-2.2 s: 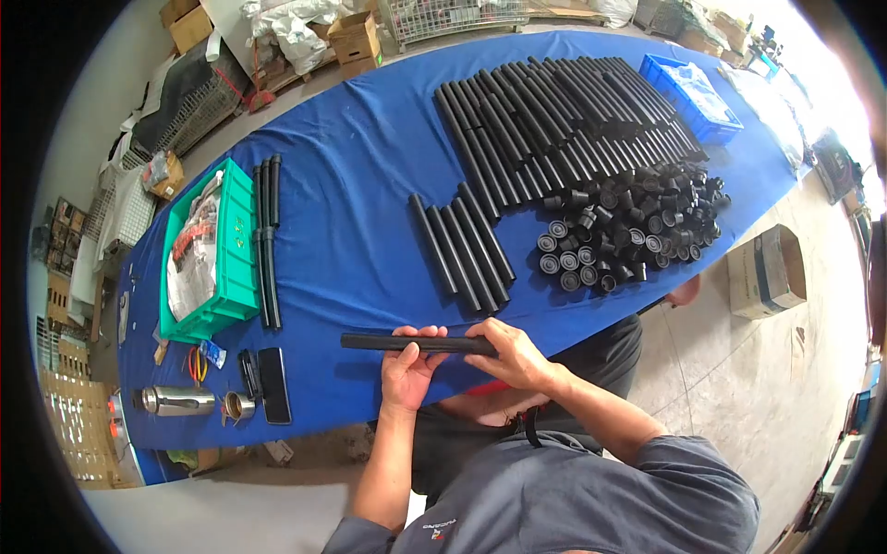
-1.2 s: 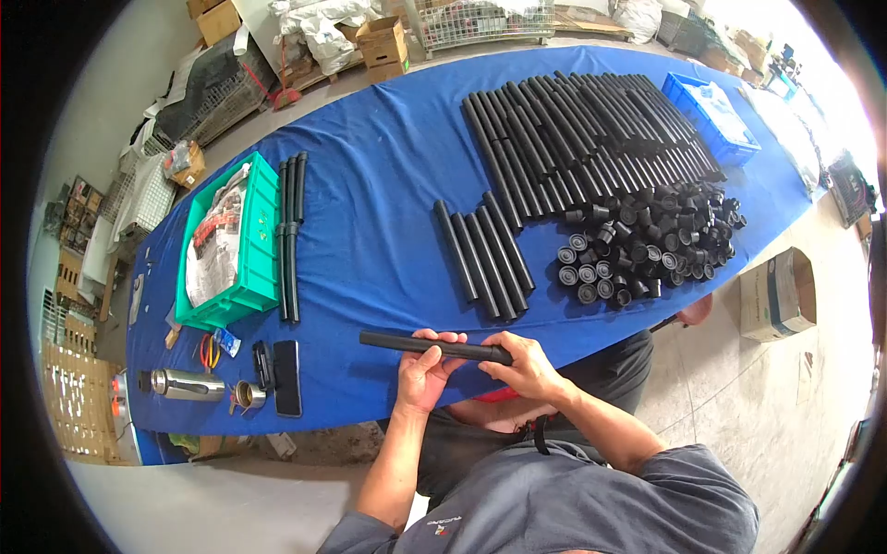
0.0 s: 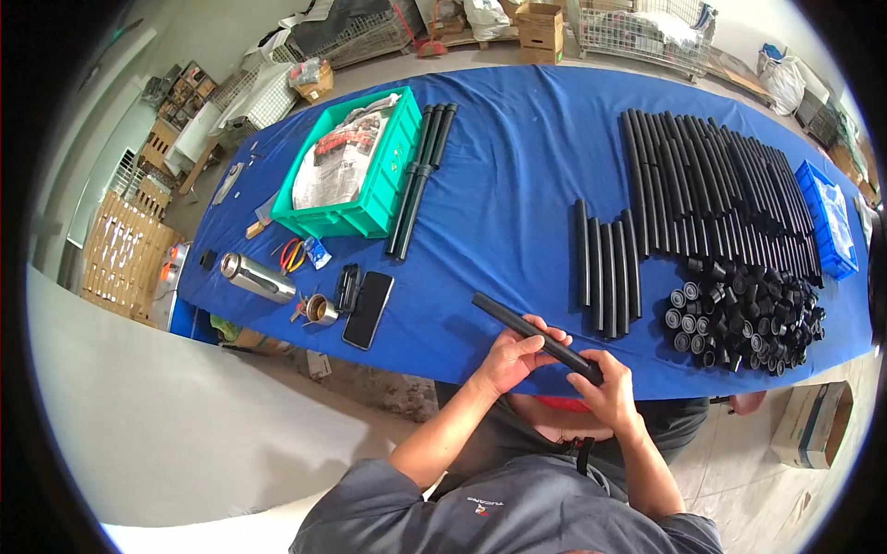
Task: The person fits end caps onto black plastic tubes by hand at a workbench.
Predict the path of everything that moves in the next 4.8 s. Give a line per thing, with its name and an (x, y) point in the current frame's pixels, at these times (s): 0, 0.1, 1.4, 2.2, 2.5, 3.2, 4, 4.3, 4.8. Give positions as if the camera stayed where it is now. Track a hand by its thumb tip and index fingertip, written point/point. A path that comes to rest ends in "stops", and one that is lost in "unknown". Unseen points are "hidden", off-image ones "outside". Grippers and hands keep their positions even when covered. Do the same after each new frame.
black plastic tube with end cap: (538, 338) (539, 336) (543, 338) (546, 342) (547, 340) (549, 339) (548, 340) (548, 338) (551, 351)
left hand: (538, 338)/(545, 326) (538, 337)/(544, 326) (539, 338)/(544, 326) (541, 340)/(544, 324) (541, 338)/(545, 325) (543, 338)/(549, 325) (540, 337)/(549, 326) (544, 332)/(556, 325) (543, 365)/(555, 345)

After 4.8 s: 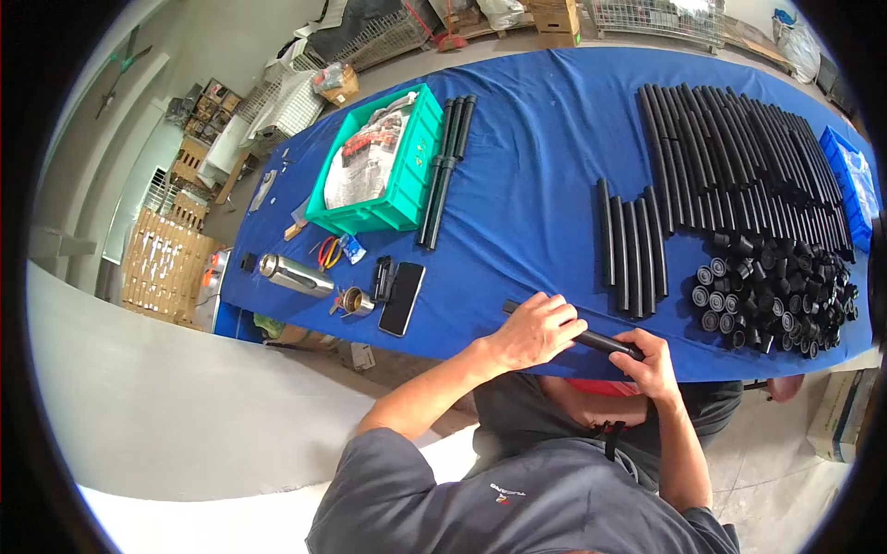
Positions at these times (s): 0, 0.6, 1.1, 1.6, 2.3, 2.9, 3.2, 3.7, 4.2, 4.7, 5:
black plastic tube with end cap: (574, 331) (453, 200) (454, 200) (450, 197) (453, 203) stops
black plastic tube: (607, 233) (607, 233) (607, 233) (607, 233) (604, 233) (569, 233) stops
left hand: (567, 346)/(578, 326) (461, 202)/(446, 202) (461, 203)/(448, 202) (459, 199)/(443, 192) (606, 242)/(601, 230) (581, 232)/(564, 206) stops
right hand: (614, 357)/(616, 339) (624, 342)/(626, 318) (626, 340)/(625, 321) (627, 338)/(625, 322) (625, 340)/(625, 325) (701, 258)/(706, 256) (722, 238)/(722, 235) (715, 234)/(721, 226) (658, 327)/(673, 319) (738, 247)/(747, 234) (736, 248)/(745, 234)

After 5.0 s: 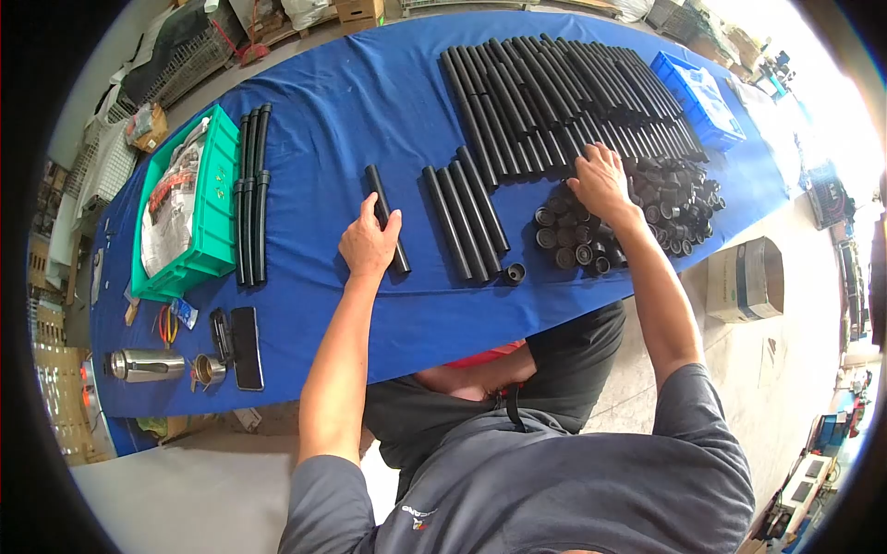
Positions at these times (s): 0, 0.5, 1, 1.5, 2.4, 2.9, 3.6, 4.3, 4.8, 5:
black plastic tube: (387, 219) (388, 220) (387, 220) (387, 221) (388, 220) (388, 220) (387, 253) (434, 311) stops
bunch of black plastic tubes: (464, 219) (464, 219) (464, 219) (461, 212) (453, 186) stops
left hand: (397, 213)/(374, 196) (397, 214)/(373, 197) (397, 213)/(374, 196) (397, 213)/(374, 196) (397, 213)/(374, 196) (399, 214)/(375, 196) (393, 245)/(389, 234) (416, 321)/(394, 299) (409, 319)/(408, 301) (411, 321)/(409, 298)
right hand: (572, 181)/(580, 166) (524, 214)/(522, 196) (513, 220)/(512, 194) (483, 279)/(451, 253) (464, 241)/(436, 229) (515, 206)/(515, 177) (505, 271)/(525, 237) (458, 323)/(447, 295) stops

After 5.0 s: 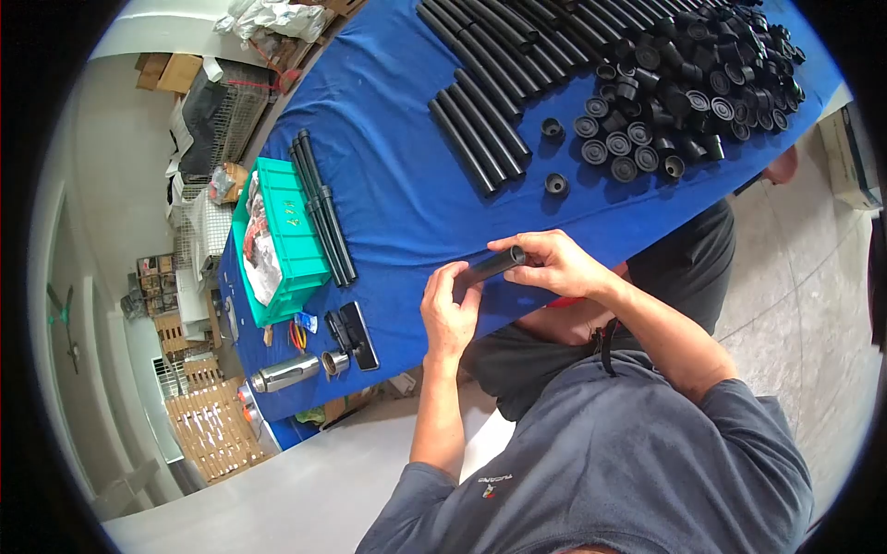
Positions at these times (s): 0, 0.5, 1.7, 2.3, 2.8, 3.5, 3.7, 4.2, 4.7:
black plastic tube: (488, 267) (429, 264) (486, 270) (464, 268) (426, 252) (418, 253) stops
black plastic end cap: (556, 184) (556, 184) (556, 184) (556, 184) (556, 184) (524, 229) (497, 243) stops
left hand: (475, 283)/(463, 262) (449, 265)/(436, 256) (485, 278)/(472, 253) (460, 273)/(476, 257) (444, 255)/(439, 234) (433, 247)/(432, 230) (431, 248)/(431, 232) (450, 244)/(443, 230) (447, 244)/(445, 232)
right hand: (510, 276)/(491, 248) (500, 296)/(485, 245) (509, 280)/(491, 254) (508, 284)/(507, 265) (556, 218)/(563, 166) (522, 241)/(520, 211) (497, 259)/(485, 226) stops

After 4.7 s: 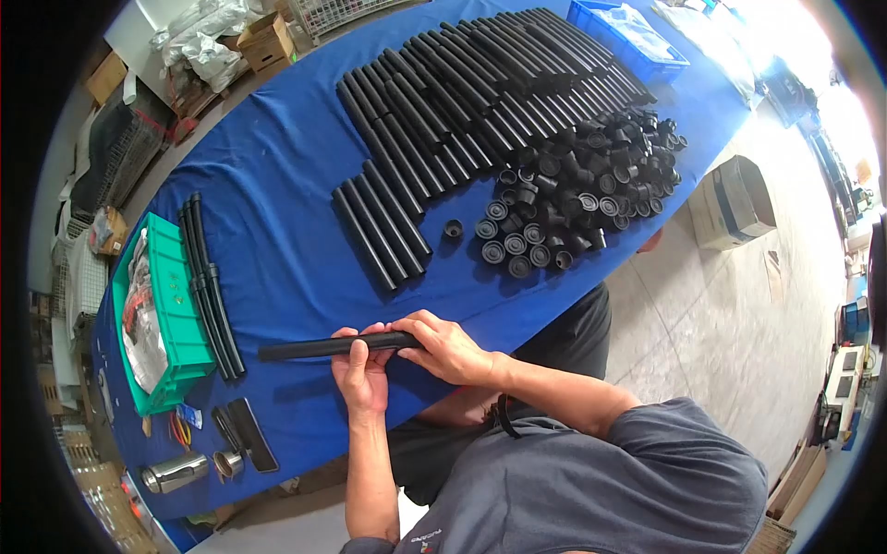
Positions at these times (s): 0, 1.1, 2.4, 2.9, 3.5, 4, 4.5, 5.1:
black plastic tube: (327, 346) (342, 349) (345, 347) (345, 352) (347, 351) (348, 350) (347, 344) (349, 355)
black plastic end cap: (406, 339) (423, 336) (427, 339) (429, 340) (430, 336) (429, 348) (429, 344) (432, 357)
right hand: (404, 355)/(394, 324) (409, 349)/(408, 326) (410, 354)/(407, 336) (409, 354)/(407, 335) (410, 350)/(409, 332) (411, 361)/(407, 343) (407, 353)/(406, 339) (414, 366)/(408, 345)

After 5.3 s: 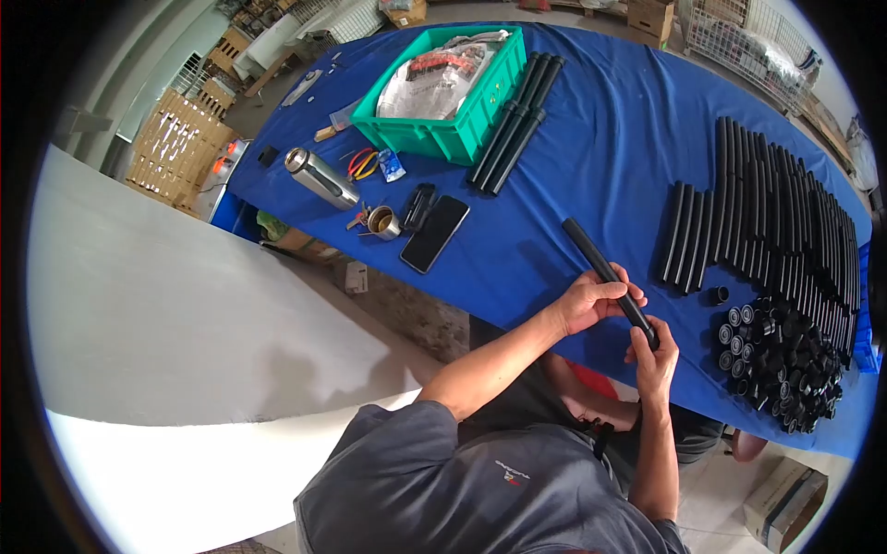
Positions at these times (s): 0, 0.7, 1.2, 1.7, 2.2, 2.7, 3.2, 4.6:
left hand: (621, 286)/(626, 279) (622, 285)/(625, 275) (624, 283)/(628, 276) (625, 289)/(629, 278) (626, 288)/(630, 277) (625, 286)/(631, 275) (623, 288)/(630, 273) (599, 241)/(598, 225)

